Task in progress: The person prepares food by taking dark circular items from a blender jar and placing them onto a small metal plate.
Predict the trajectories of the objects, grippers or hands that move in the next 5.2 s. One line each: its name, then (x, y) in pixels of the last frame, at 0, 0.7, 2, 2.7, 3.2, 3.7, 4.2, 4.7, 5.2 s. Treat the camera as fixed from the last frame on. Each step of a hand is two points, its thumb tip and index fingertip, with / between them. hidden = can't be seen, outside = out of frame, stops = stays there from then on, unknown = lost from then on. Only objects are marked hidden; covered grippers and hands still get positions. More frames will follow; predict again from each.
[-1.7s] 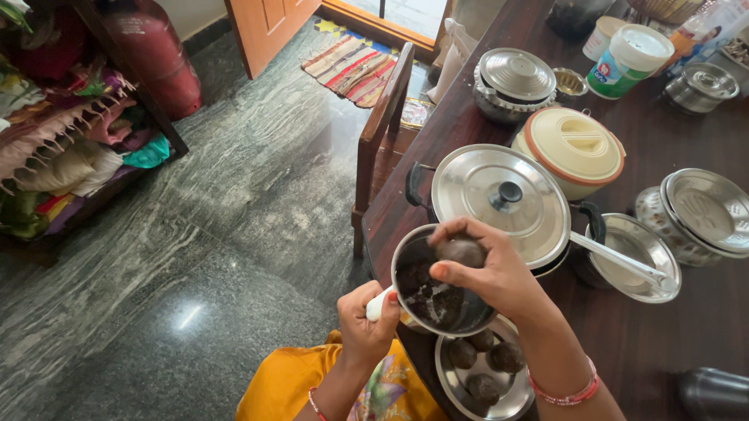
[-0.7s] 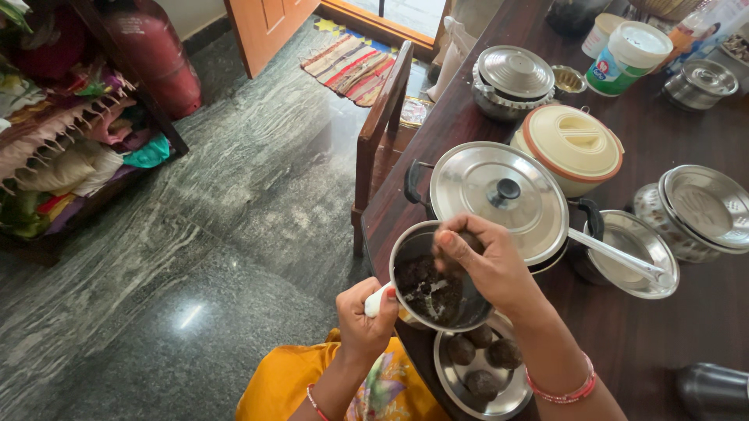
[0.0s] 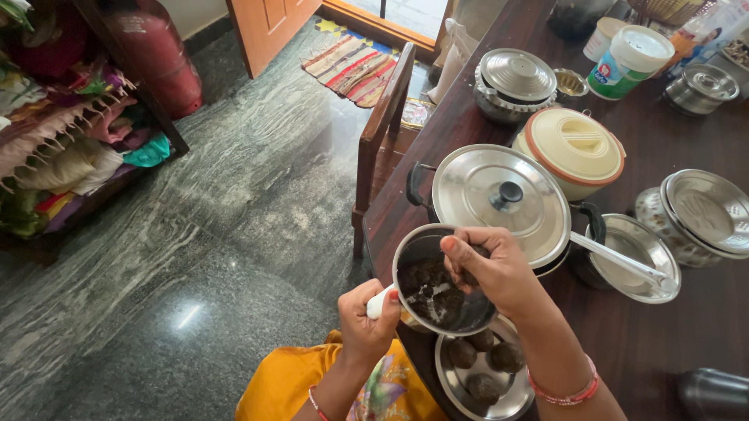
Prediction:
steel blender jar with white handle: (444, 281) (444, 281) (432, 274) (324, 304) (305, 346) (317, 362) (314, 369) (362, 344) (396, 313)
dark brown round food ball: (473, 260) (476, 262) (542, 321) (516, 382) (497, 373) stops
left hand: (396, 290)/(384, 314) (397, 290)/(384, 313) (382, 291)/(374, 311) (255, 321)/(265, 350) (244, 365)/(265, 366) (282, 377)/(271, 384) (281, 384)/(266, 390) (315, 363)/(301, 367) (334, 317)/(324, 317)
right hand: (449, 239)/(454, 267) (483, 225)/(463, 250) (546, 303)/(535, 315) (507, 398)/(509, 363) (544, 355)/(551, 348) (323, 379)/(317, 360) (327, 375)/(323, 362) (374, 364)/(371, 339) (416, 331)/(399, 310)

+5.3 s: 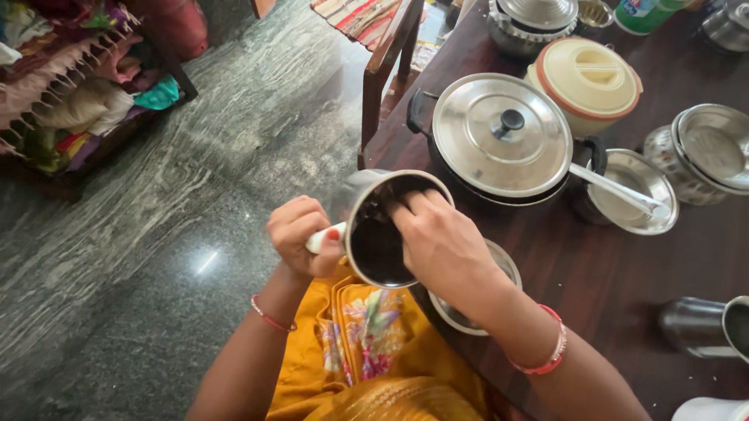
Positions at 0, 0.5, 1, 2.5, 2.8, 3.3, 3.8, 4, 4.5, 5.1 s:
steel blender jar with white handle: (393, 226) (399, 221) (394, 215) (385, 211) (384, 215) (396, 213) stops
left hand: (334, 228)/(322, 231) (344, 212)/(332, 219) (347, 213)/(327, 217) (361, 217)/(336, 219) (364, 218)/(337, 224) (362, 214)/(343, 221) (369, 224)/(351, 232) (370, 227)/(350, 234) (369, 227)/(349, 234) (364, 224)/(344, 233)
right hand: (407, 237)/(390, 213) (379, 227)/(371, 218) (396, 213)/(397, 212) (391, 261)/(391, 243) (379, 251)/(382, 245) (425, 218)/(410, 198) (420, 225)/(404, 212) (418, 226)/(406, 212) (424, 214)/(408, 203) (405, 224)/(399, 213)

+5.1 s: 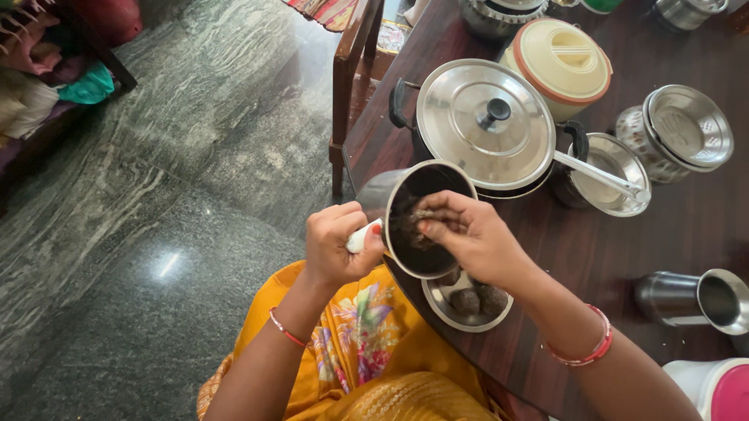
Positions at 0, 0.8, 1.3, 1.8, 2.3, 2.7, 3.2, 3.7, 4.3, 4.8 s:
steel blender jar with white handle: (419, 218) (416, 221) (416, 224) (418, 219) (417, 216) (414, 214) (408, 211) (411, 212) (392, 230) (399, 320)
crumbly lump of dark brown mixture: (421, 226) (406, 227) (418, 222) (429, 216) (426, 213) (423, 215) (412, 204) (415, 209) (405, 234) hidden
left hand: (382, 228)/(360, 238) (372, 236)/(353, 243) (371, 235)/(350, 244) (377, 231)/(359, 241) (373, 232)/(354, 243) (363, 229)/(350, 242) (358, 227)/(348, 241) (359, 229)/(348, 242) (329, 236)/(321, 254) (315, 308)/(309, 318)
right hand: (424, 225)/(414, 213) (416, 234)/(407, 223) (432, 225)/(406, 220) (425, 199)/(414, 207) (435, 208)/(419, 198) (428, 221)/(411, 205) (438, 196)/(408, 182) (429, 219)/(413, 195) (429, 238)/(410, 210) (493, 326)/(462, 312)

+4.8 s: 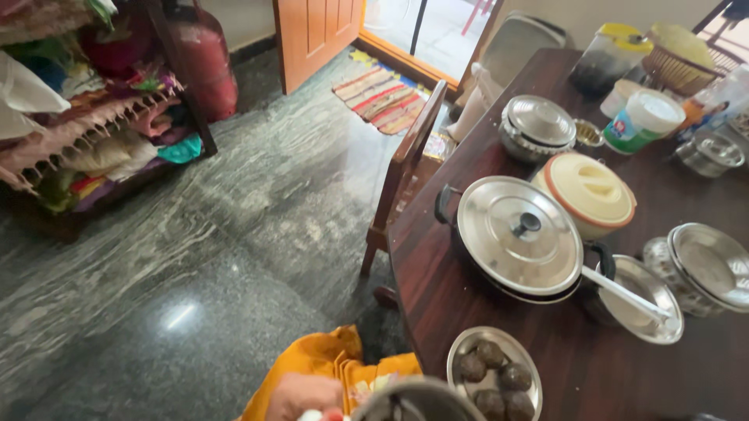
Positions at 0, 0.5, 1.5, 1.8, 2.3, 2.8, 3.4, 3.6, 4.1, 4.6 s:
steel blender jar with white handle: (412, 405) (414, 408) (362, 308) (394, 297) (408, 304) (402, 307) (406, 312) (404, 320) (388, 339) (378, 346)
left hand: (335, 376)/(326, 387) (345, 408)/(338, 404) (380, 351)/(346, 363) (392, 350)/(352, 361) (380, 332)/(349, 343) (341, 326)/(325, 326) (378, 338)/(352, 345) (374, 341)/(353, 345) (375, 349)/(353, 355) (333, 342)/(323, 350)

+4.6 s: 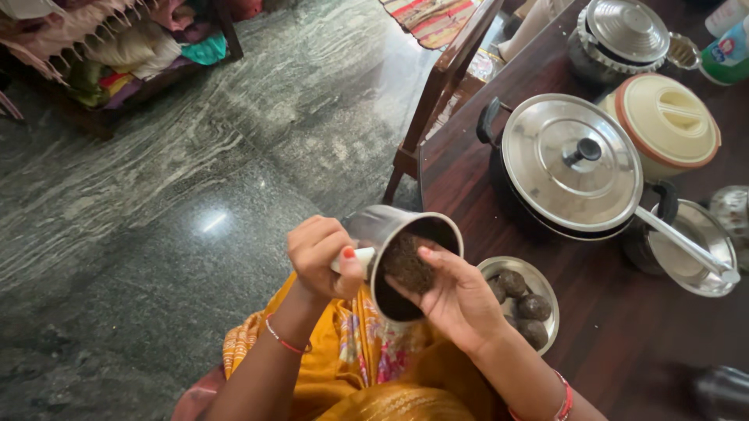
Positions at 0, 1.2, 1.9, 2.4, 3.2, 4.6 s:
crumbly lump of dark brown mixture: (408, 263) (402, 274) (408, 278) (425, 273) (439, 261) hidden
right hand: (430, 251)/(411, 240) (413, 259)/(399, 246) (403, 258)/(398, 256) (426, 245)/(411, 248) (417, 265)/(422, 254) (384, 282)/(382, 276)

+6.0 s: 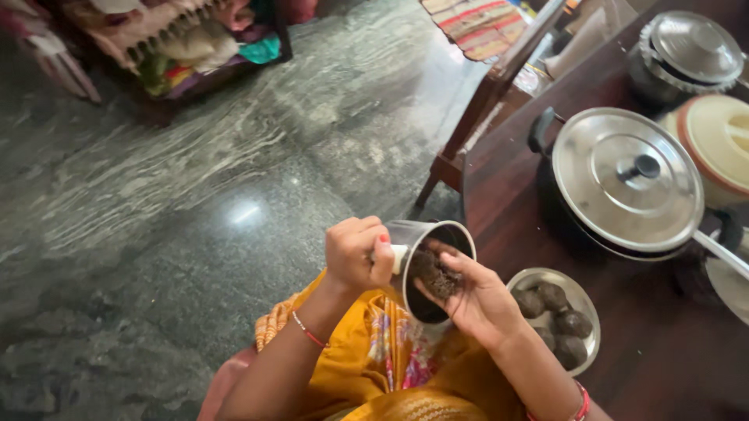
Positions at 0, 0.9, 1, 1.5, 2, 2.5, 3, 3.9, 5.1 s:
steel blender jar with white handle: (428, 267) (426, 276) (425, 276) (425, 283) (419, 289) (421, 306) (415, 302) (412, 297) (412, 295)
crumbly lump of dark brown mixture: (437, 275) (435, 286) (435, 285) (432, 293) (423, 286) (412, 292) (402, 299) hidden (408, 282)
left hand: (388, 239)/(380, 248) (378, 240)/(372, 254) (378, 241)/(371, 255) (379, 247)/(372, 260) (382, 260)/(373, 268) (382, 267)/(371, 280) (382, 263)/(372, 276) (368, 254)/(358, 269) (369, 255)/(359, 272)
right hand: (448, 257)/(427, 247) (430, 262)/(431, 259) (431, 263)/(431, 258) (425, 268)/(420, 259) (400, 280)/(403, 283) (393, 299)/(401, 302) (409, 294)/(401, 291) (398, 294)/(395, 279) (405, 274)/(416, 307)

